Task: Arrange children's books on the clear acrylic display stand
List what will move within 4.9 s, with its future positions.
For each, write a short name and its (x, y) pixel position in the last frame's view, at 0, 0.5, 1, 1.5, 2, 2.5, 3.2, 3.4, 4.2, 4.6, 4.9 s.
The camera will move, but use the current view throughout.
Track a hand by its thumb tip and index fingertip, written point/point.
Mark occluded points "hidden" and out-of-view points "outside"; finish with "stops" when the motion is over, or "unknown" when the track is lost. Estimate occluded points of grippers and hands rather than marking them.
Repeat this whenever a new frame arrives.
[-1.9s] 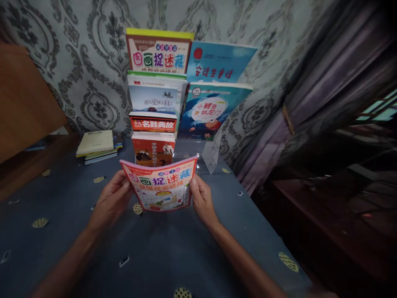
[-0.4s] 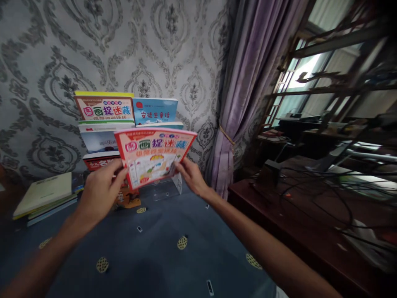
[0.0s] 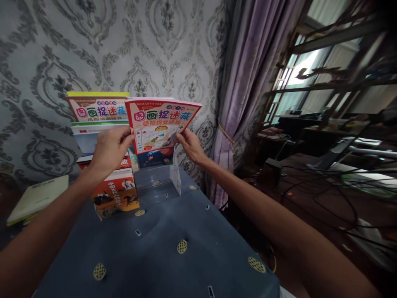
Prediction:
red-bordered picture puzzle book: (159, 128) (157, 138) (154, 146) stops
cream and green paperback book: (40, 198) (40, 198) (40, 198) (40, 198) (40, 198) (40, 198) (40, 198) (40, 198) (40, 198) (35, 198) (30, 217)
left hand: (133, 137)/(133, 142) (135, 141)/(134, 145) (136, 142)/(132, 148) (133, 134)/(128, 121) (135, 129)/(134, 125) (136, 134)/(133, 117) (133, 137)/(133, 122) (130, 144)/(130, 126) (47, 208)/(47, 196) (42, 206)/(51, 199) (42, 233)/(53, 222)
right hand: (174, 132)/(171, 129) (174, 139)/(170, 137) (173, 144)/(172, 143) (173, 141)/(172, 136) (170, 138)/(168, 138) (169, 137)/(169, 136) (171, 142)/(171, 139) (172, 148)/(174, 142) (132, 234)/(128, 238) stops

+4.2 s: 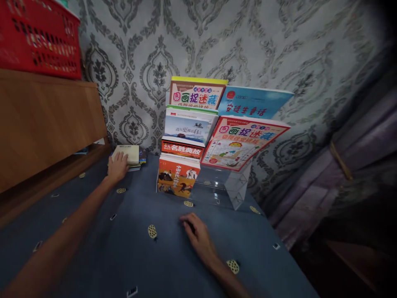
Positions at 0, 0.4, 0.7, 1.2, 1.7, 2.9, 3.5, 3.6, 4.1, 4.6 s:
cream and green paperback book: (126, 155) (125, 155) (123, 168) (147, 246) (147, 251) (138, 263) stops
left hand: (128, 165)/(129, 157) (126, 162)/(130, 160) (125, 181)/(130, 177) (178, 282)/(183, 261) (146, 209)/(153, 201) (131, 205)/(133, 206) (129, 215)/(132, 211) (125, 211)/(126, 209) (124, 212)/(125, 210) (145, 266)/(148, 243)
right hand: (185, 222)/(179, 222) (186, 221)/(181, 223) (187, 223)/(181, 224) (186, 223)/(180, 223) (175, 244)/(169, 235) (155, 243)/(163, 220) (159, 244)/(166, 222) (159, 243)/(166, 222) outside/(130, 262) outside/(153, 262)

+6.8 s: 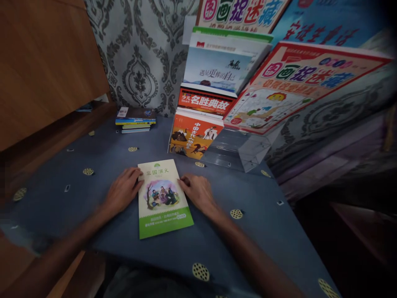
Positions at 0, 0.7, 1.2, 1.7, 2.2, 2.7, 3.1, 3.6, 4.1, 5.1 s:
left hand: (141, 178)/(142, 177) (140, 183)/(144, 176) (142, 182)/(145, 177) (167, 172)/(170, 165) (176, 188)/(183, 183) (182, 226)/(194, 223) (167, 181)/(172, 180) (156, 163)/(162, 163) (156, 164)/(162, 164) (171, 178)/(176, 171)
right hand: (178, 180)/(179, 183) (136, 182)/(139, 166) (169, 165)/(163, 159) (176, 156)/(167, 154) (174, 156)/(166, 154) (174, 157)/(166, 155) (170, 166)/(164, 159) (146, 192)/(147, 178) (132, 224)/(135, 203) (170, 209)/(166, 194)

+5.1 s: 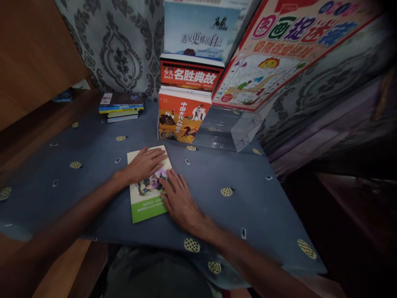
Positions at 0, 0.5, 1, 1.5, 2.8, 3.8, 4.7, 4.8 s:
cream and green paperback book: (152, 180) (152, 180) (154, 182) (155, 182) (166, 183) (172, 185) (166, 180) (168, 182)
left hand: (161, 164)/(167, 157) (140, 156)/(138, 146) (139, 162)/(131, 150) unknown
right hand: (162, 193)/(157, 180) (162, 182)/(161, 166) (160, 178)/(162, 163) (160, 178)/(164, 162) unknown

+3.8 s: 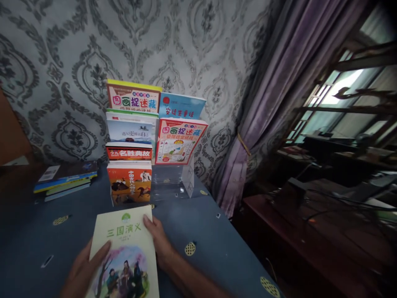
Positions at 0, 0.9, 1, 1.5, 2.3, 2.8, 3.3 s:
cream and green paperback book: (124, 267) (115, 263) (118, 266) (124, 271) (127, 273) stops
left hand: (110, 236)/(110, 231) (98, 227)/(111, 229) (100, 225)/(114, 227) (101, 230)/(102, 224) (110, 236)/(118, 225) stops
right hand: (144, 216)/(134, 218) (136, 236)/(125, 236) (136, 243)/(126, 241) (134, 250)/(130, 247) (122, 244)/(115, 232) (128, 233)/(132, 215) (135, 244)/(137, 222)

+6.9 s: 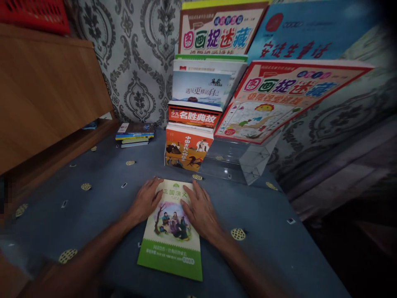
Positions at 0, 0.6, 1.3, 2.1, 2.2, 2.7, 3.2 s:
cream and green paperback book: (173, 223) (173, 222) (173, 221) (178, 206) (184, 209) (233, 208) (236, 203)
left hand: (160, 191)/(164, 181) (166, 192)/(167, 184) (166, 192)/(169, 184) (162, 173)/(164, 168) (169, 175)/(170, 168) (206, 199)/(212, 193) (214, 188)/(220, 180)
right hand: (183, 200)/(183, 188) (185, 200)/(184, 186) (185, 199)/(187, 183) (199, 221)/(187, 208) (210, 220)/(195, 210) (266, 230)/(240, 212) (269, 214)/(249, 194)

